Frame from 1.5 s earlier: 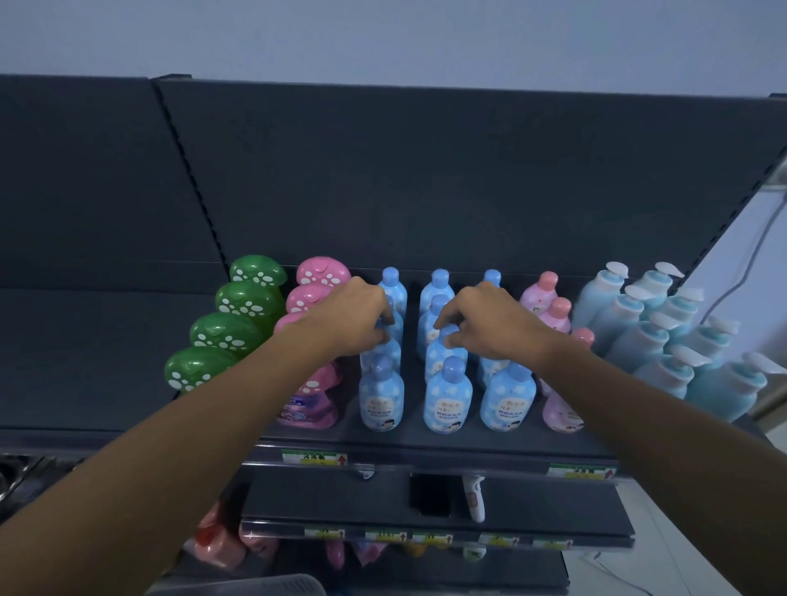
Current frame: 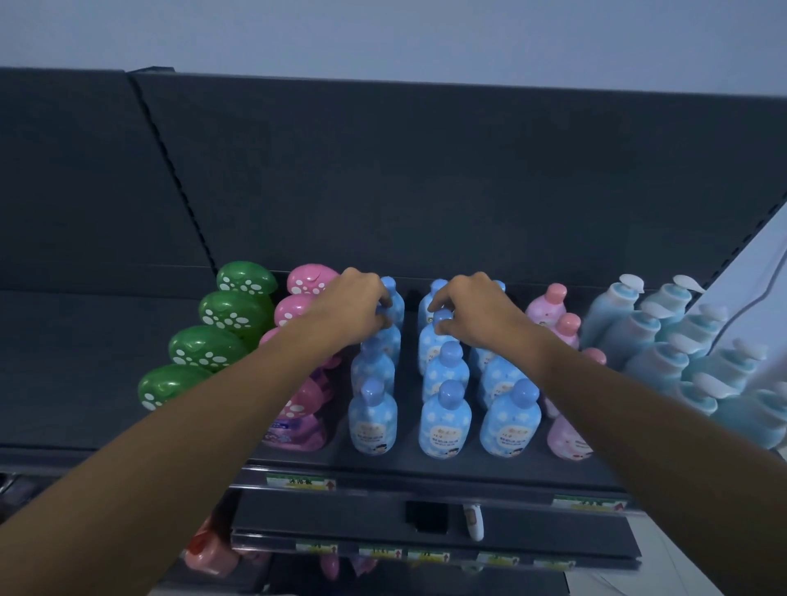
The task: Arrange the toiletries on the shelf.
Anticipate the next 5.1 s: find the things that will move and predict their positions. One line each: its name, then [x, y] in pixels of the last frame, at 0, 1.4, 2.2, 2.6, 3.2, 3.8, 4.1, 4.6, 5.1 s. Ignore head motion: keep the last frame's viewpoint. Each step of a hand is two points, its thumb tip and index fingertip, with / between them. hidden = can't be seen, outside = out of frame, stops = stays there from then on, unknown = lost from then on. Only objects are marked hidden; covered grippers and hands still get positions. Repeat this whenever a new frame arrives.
blue baby lotion bottle: [445, 372] [451, 377] [449, 375] [462, 375] stops
blue baby lotion bottle: [384, 339] hidden hidden [409, 342] stops
blue baby lotion bottle: [437, 342] [458, 344] [458, 344] [446, 338] [447, 337] [449, 329] stops
blue baby lotion bottle: [483, 356] [483, 356] [483, 356] [497, 339] [500, 340] [514, 337] stops
blue baby lotion bottle: [432, 302] [432, 302] [432, 302] [432, 302] [432, 302] [438, 307] [440, 308] [448, 308] [458, 304]
blue baby lotion bottle: [498, 289] [498, 289] [498, 289] [498, 289] [498, 289] [494, 306] [494, 306] [498, 306] [500, 295]
left hand: [389, 316]/[388, 298] [468, 347]/[461, 341] [454, 351]/[458, 336] [457, 317]/[451, 295] [450, 315]/[455, 302] [448, 294]/[452, 277] [453, 292]/[455, 279] [456, 289]/[458, 277] [474, 279]/[478, 273]
right hand: [436, 324]/[431, 305] [510, 379]/[510, 355] [502, 360]/[501, 343] [495, 324]/[491, 304] [497, 324]/[491, 310] [490, 294]/[490, 281] [499, 293]/[492, 284] [498, 295]/[494, 284] [551, 286]/[544, 269]

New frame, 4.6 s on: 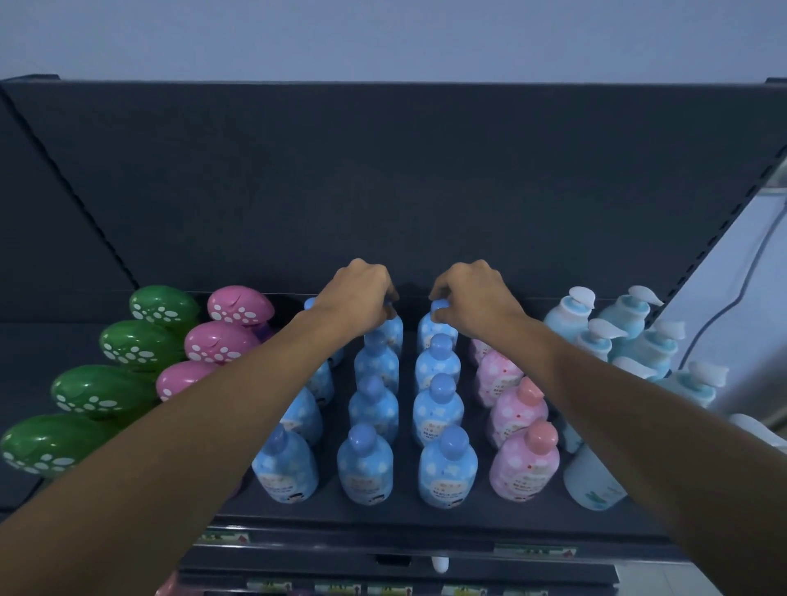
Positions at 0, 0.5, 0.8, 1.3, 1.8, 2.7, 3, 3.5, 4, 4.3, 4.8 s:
pale teal pump bottle: [596, 477] [596, 477] [596, 477] [606, 462] [609, 465] [618, 466] stops
pink baby lotion bottle: [497, 377] [497, 377] [497, 377] [497, 377] [497, 377] [509, 371] [510, 368] [514, 370] hidden hidden hidden
pale teal pump bottle: [590, 343] [590, 343] [590, 343] [590, 343] [590, 343] [584, 365] [584, 365] [586, 364] [592, 358] [592, 358] hidden
pale teal pump bottle: [616, 404] [616, 404] [616, 404] [616, 404] [616, 404] [616, 404] [616, 404] [616, 404] [616, 404] [616, 404] [637, 406]
pale teal pump bottle: [692, 386] [692, 386] [692, 386] [692, 386] [692, 386] [692, 386] [692, 386] [692, 386] [692, 386] [692, 386] [698, 409]
left hand: [390, 309]/[394, 295] [402, 300]/[409, 292] [529, 382]/[526, 374] [560, 441]/[558, 416] [564, 441]/[560, 416] [529, 351]/[525, 337] [522, 343]/[522, 336] [536, 348]/[529, 332] [600, 354]/[602, 356] [632, 358]/[626, 354] [641, 378]/[644, 367]
right hand: [438, 314]/[434, 302] [483, 307]/[477, 287] [600, 382]/[599, 365] [652, 434]/[626, 406] [646, 431]/[622, 402] [589, 338]/[582, 320] [593, 335]/[583, 318] [595, 333]/[589, 307] [739, 358]/[731, 340] [717, 376]/[698, 341] [704, 387]/[686, 362]

